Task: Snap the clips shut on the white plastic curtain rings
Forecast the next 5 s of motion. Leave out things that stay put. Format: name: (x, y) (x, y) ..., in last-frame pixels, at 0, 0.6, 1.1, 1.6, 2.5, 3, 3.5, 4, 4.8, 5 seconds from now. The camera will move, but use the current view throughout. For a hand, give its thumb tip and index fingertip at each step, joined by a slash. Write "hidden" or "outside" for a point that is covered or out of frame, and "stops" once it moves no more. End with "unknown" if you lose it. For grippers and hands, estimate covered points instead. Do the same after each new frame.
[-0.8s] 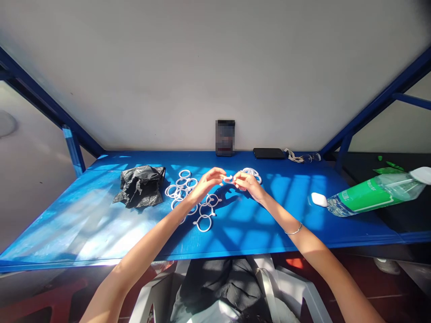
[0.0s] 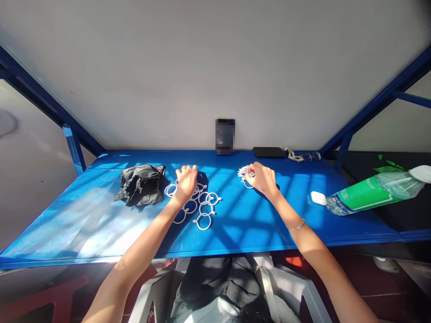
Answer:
white plastic curtain ring: (226, 176) (226, 176) (226, 176) (226, 176) (226, 176) (228, 178) (240, 173) (238, 173) hidden hidden
white plastic curtain ring: hidden (222, 187) (227, 184) (227, 187) (235, 169) hidden hidden hidden hidden hidden
white plastic curtain ring: (212, 198) (212, 198) (212, 198) (212, 198) (212, 198) (213, 200) (219, 193) (227, 187) stops
left hand: (191, 174)/(195, 172) (227, 186)/(227, 188) (232, 185)/(229, 184) (230, 182)/(223, 192) (220, 174)/(219, 177) (215, 197)/(216, 196) (218, 190)/(217, 191) (229, 185)/(221, 185) (232, 186)/(220, 192) (230, 183)/(216, 190)
right hand: (247, 172)/(249, 174) (224, 186)/(228, 190) (232, 183)/(233, 186) (227, 189)/(233, 193) (232, 176)/(230, 180) (229, 183)/(227, 184) (248, 171)/(249, 174) (245, 172)/(244, 171) (229, 186)/(235, 189) (230, 180)/(237, 187)

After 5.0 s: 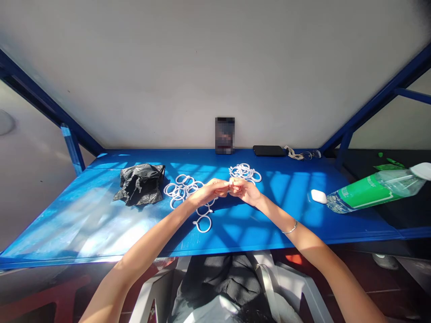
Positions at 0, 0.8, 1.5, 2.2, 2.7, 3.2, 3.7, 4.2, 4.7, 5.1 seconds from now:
white plastic curtain ring: (230, 185) (251, 174) hidden hidden hidden hidden hidden hidden hidden hidden
white plastic curtain ring: (209, 200) (209, 198) (225, 187) (229, 186) (229, 186) (248, 172) (247, 173) hidden hidden hidden
white plastic curtain ring: (181, 179) (181, 179) (181, 179) (181, 179) (181, 179) (195, 180) (209, 181) (221, 181) (224, 185) (224, 187)
left hand: (230, 182)/(216, 189) (212, 198)/(214, 195) (227, 184)/(222, 185) (231, 184)/(217, 192) (229, 184)/(215, 191) (201, 172)/(200, 170) (190, 176)/(194, 174) (224, 186)/(223, 183) (228, 181)/(224, 175) (229, 182)/(224, 178)
right hand: (230, 179)/(236, 185) (249, 169)/(250, 173) (226, 184)/(229, 188) (229, 189)/(235, 192) (233, 181)/(241, 189) (244, 168)/(245, 174) (246, 170)/(245, 173) (226, 187)/(224, 185) (229, 181)/(229, 183) (224, 188)/(227, 188)

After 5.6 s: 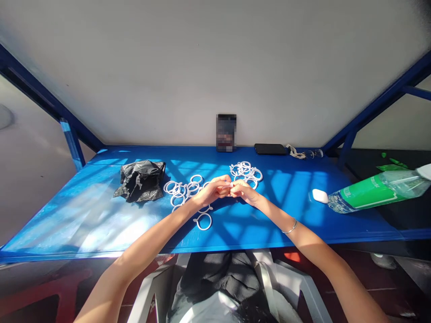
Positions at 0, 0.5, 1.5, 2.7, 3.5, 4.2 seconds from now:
white plastic curtain ring: (231, 185) (240, 178) (240, 178) hidden hidden hidden
white plastic curtain ring: (197, 179) (203, 177) (215, 173) (231, 184) (231, 185) (250, 171)
left hand: (231, 183)/(225, 185) (218, 175)/(219, 172) (220, 169)/(217, 167) (235, 184)/(221, 192) (231, 181)/(215, 190) (209, 183)/(210, 182)
right hand: (230, 190)/(239, 193) (236, 171)/(237, 179) (235, 176)/(232, 171) (231, 181)/(239, 189) (235, 178)/(245, 186) (249, 168)/(249, 173)

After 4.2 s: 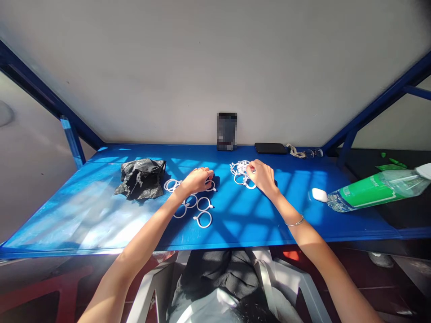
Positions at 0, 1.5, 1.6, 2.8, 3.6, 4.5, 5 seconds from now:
white plastic curtain ring: (209, 185) (232, 186) (232, 185) (244, 170) hidden hidden hidden
white plastic curtain ring: (203, 204) (203, 204) (203, 204) (203, 204) (222, 183) (227, 184) (230, 180)
bunch of white curtain rings: (182, 196) (182, 196) (182, 196) (187, 194) (199, 172) stops
left hand: (209, 181)/(210, 180) (231, 185)/(227, 190) (231, 185)/(227, 190) (192, 209)/(191, 176) (211, 180)/(210, 168) (228, 181)/(225, 190) (228, 179)/(218, 187)
right hand: (250, 166)/(249, 171) (234, 187)/(236, 193) (234, 187)/(236, 194) (236, 172)/(236, 168) (223, 191)/(217, 189) (226, 177)/(226, 180) (232, 175)/(230, 178)

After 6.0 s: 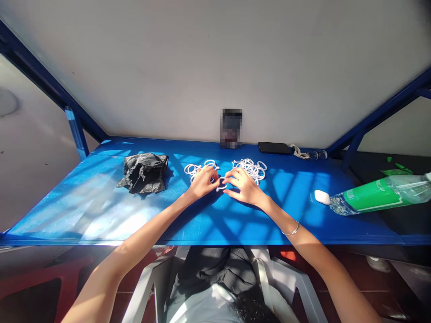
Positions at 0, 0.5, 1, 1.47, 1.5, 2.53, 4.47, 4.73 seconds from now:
white plastic curtain ring: (222, 184) (228, 189) (236, 193) (229, 188) (229, 188) (255, 158) hidden hidden
white plastic curtain ring: hidden hidden hidden hidden hidden (212, 183) (199, 192) (203, 192)
left hand: (219, 179)/(216, 181) (222, 178)/(216, 183) (223, 180)/(221, 184) (225, 189)/(229, 191) (227, 189)/(229, 192) (217, 203)/(236, 183) unknown
right hand: (224, 190)/(223, 185) (223, 189)/(223, 192) (234, 191)/(231, 191) (232, 189)/(232, 192) (231, 188)/(232, 191) (254, 157)/(255, 165) (211, 193)/(209, 193) (210, 187)/(212, 192)

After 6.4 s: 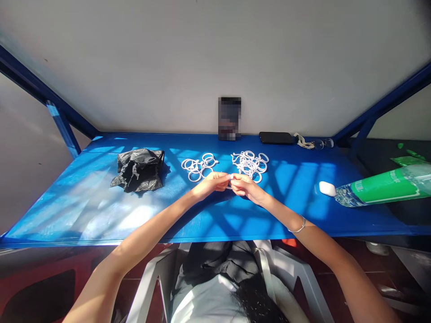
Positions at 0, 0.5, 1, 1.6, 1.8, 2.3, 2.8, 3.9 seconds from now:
white plastic curtain ring: (230, 180) (231, 184) (258, 167) (257, 167) (255, 168) hidden hidden hidden
white plastic curtain ring: hidden hidden hidden hidden (205, 165) (230, 177) (231, 182) (254, 167)
left hand: (234, 176)/(221, 185) (232, 173)/(216, 183) (207, 164)/(213, 158) (209, 166)/(208, 166) (209, 165)/(210, 166) (234, 177)/(228, 182) unknown
right hand: (230, 180)/(234, 185) (236, 179)/(247, 185) (254, 159)/(254, 169) (253, 159)/(252, 163) (251, 160)/(248, 164) (230, 180)/(229, 180) (231, 183)/(238, 187) (251, 161)/(251, 165)

